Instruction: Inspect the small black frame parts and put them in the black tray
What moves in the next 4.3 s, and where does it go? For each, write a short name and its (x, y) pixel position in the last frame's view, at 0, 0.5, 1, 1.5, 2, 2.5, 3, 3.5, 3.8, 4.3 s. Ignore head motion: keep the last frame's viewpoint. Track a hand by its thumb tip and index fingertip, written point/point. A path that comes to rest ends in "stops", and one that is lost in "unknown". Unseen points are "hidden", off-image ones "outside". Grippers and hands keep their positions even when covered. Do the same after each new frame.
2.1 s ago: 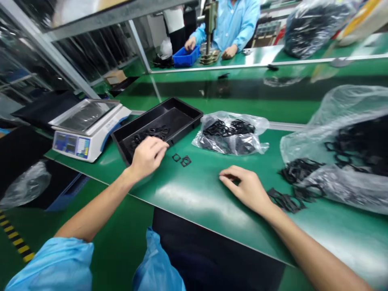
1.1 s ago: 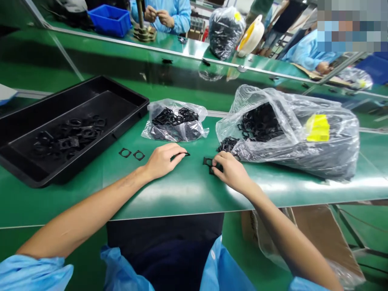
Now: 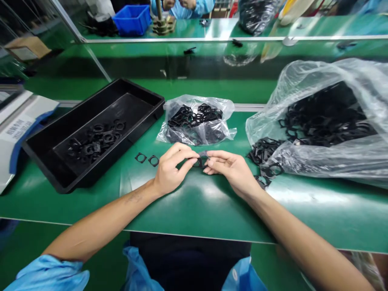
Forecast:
small black square frame part: (201, 160) (201, 167) (201, 169) (201, 170) (201, 170) (202, 165) stops
small black frame part with tabs: (205, 160) (204, 167) (204, 169) (204, 170) (204, 170) (205, 165) stops
left hand: (196, 157)/(198, 158) (198, 161)/(201, 163) (198, 162)/(203, 163) (199, 165)/(203, 165) (199, 165)/(203, 166) (200, 165)/(201, 162) (197, 162)/(195, 160) (198, 163)/(195, 162) (197, 163)/(198, 164) (196, 162)/(197, 165)
right hand: (205, 161)/(206, 154) (206, 162)/(205, 158) (205, 166)/(204, 163) (205, 166)/(206, 163) (206, 165)/(207, 162) (202, 167)/(208, 163) (206, 164)/(211, 160) stops

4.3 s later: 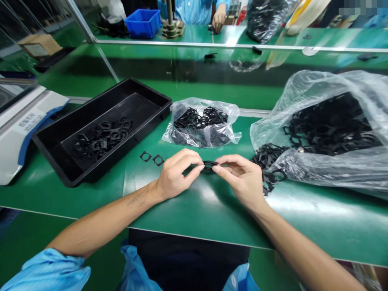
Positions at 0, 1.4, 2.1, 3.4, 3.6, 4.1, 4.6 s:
small black square frame part: (209, 165) (212, 173) (208, 166) (209, 168) (208, 169) (210, 172) (209, 169)
small black frame part with tabs: (211, 166) (215, 174) (211, 168) (211, 169) (209, 169) (211, 173) (211, 170)
left hand: (202, 164)/(202, 167) (201, 169)/(211, 168) (199, 163)/(209, 162) (210, 170)/(203, 167) (210, 169)/(205, 167) (211, 173)/(206, 170) (210, 168)/(203, 165)
right hand: (211, 166)/(216, 163) (217, 164)/(216, 171) (216, 168)/(212, 169) (209, 168)/(214, 169) (209, 169)/(213, 170) (211, 170)/(215, 172) (212, 165)/(217, 169)

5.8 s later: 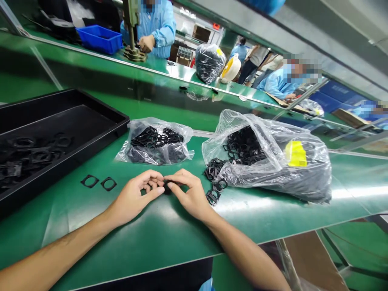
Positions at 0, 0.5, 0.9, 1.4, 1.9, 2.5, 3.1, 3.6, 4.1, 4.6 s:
small black square frame part: (166, 186) (162, 184) (161, 182) (162, 177) (162, 177) (162, 179) (162, 180) (162, 180) (162, 179) (162, 184)
small black frame part with tabs: (167, 187) (163, 186) (163, 183) (163, 178) (165, 177) (164, 179) (164, 179) (164, 180) (163, 179) (164, 184)
left hand: (164, 186)/(163, 181) (162, 182)/(159, 182) (161, 182)/(157, 179) (160, 176)/(156, 173) (161, 177)/(159, 173) (161, 178)/(161, 174) (162, 180)/(162, 178) (162, 182)/(163, 179) (160, 182)/(159, 180) (163, 188)/(161, 186)
right hand: (168, 183)/(162, 181) (159, 192)/(160, 181) (164, 186)/(161, 187) (161, 179)/(163, 183) (162, 178)/(162, 182) (163, 179)/(161, 184) (161, 180)/(165, 189) (163, 178)/(167, 178) (162, 179)/(168, 182) (162, 181)/(164, 183)

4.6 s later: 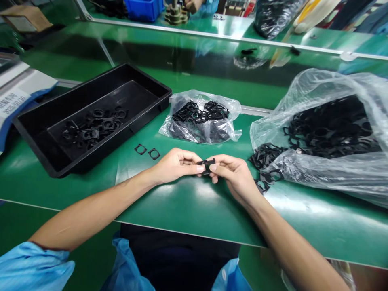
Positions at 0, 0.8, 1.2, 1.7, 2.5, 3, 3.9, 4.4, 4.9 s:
small black square frame part: (206, 167) (204, 161) (204, 162) (204, 161) (206, 161) (207, 166) (150, 135) hidden hidden
small black frame part with tabs: (208, 167) (206, 161) (206, 162) (206, 162) (208, 162) (209, 166) (152, 137) hidden hidden
small black square frame part: (154, 154) (154, 154) (154, 154) (154, 154) (154, 154) (154, 154) (154, 154) (152, 151) (167, 156)
small black frame part with tabs: hidden hidden hidden hidden hidden hidden (235, 180) (222, 165) (198, 167)
left hand: (206, 171)/(203, 168) (205, 161)/(202, 158) (203, 160)/(199, 157) (203, 160)/(198, 156) (205, 163)/(203, 156) (203, 169)/(211, 161) (151, 133)/(155, 129) (138, 148)/(147, 145) (171, 158)/(165, 154)
right hand: (207, 164)/(208, 166) (207, 161)/(209, 159) (207, 162)/(209, 159) (206, 161)/(210, 159) (207, 161)/(210, 159) (204, 165)/(209, 160) (224, 184)/(218, 176) (228, 166)/(225, 170) (199, 162)/(201, 164)

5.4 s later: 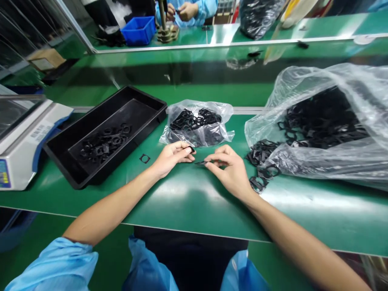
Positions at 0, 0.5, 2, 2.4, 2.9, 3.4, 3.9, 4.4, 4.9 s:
small black square frame part: (191, 150) (192, 154) (199, 164) (200, 164) (200, 163) (200, 161) (201, 162) stops
left hand: (193, 149)/(190, 150) (191, 156)/(191, 155) (197, 167)/(201, 159) (197, 166)/(201, 158) (197, 166)/(200, 157) (198, 166)/(197, 150) (195, 161)/(193, 160) (194, 160)/(191, 162) (195, 163)/(193, 164)

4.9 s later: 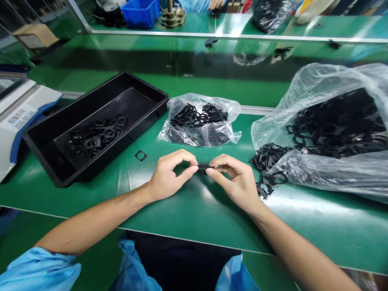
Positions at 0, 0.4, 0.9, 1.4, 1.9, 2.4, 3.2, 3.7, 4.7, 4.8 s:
small black square frame part: (203, 167) (204, 168) (201, 166) (200, 165) (203, 173) (204, 176) (204, 171) stops
small black frame part with tabs: (206, 167) (207, 169) (204, 167) (203, 167) (205, 174) (206, 176) (206, 171) (206, 171) (203, 172) (203, 174)
left hand: (198, 166)/(196, 167) (197, 168)/(202, 169) (197, 162)/(196, 163) (201, 165)/(197, 162) (202, 173)/(197, 169) (204, 174)/(202, 171) (203, 175)/(201, 169) (202, 171)/(200, 168) (202, 171)/(202, 162) (202, 175)/(204, 164)
right hand: (204, 169)/(211, 171) (208, 163)/(211, 170) (205, 169)/(206, 168) (201, 171)/(203, 168) (204, 175)/(203, 173) (206, 179)/(207, 174) (204, 170)/(209, 172) (203, 171)/(208, 172) (199, 172)/(204, 167) (201, 169)/(208, 164)

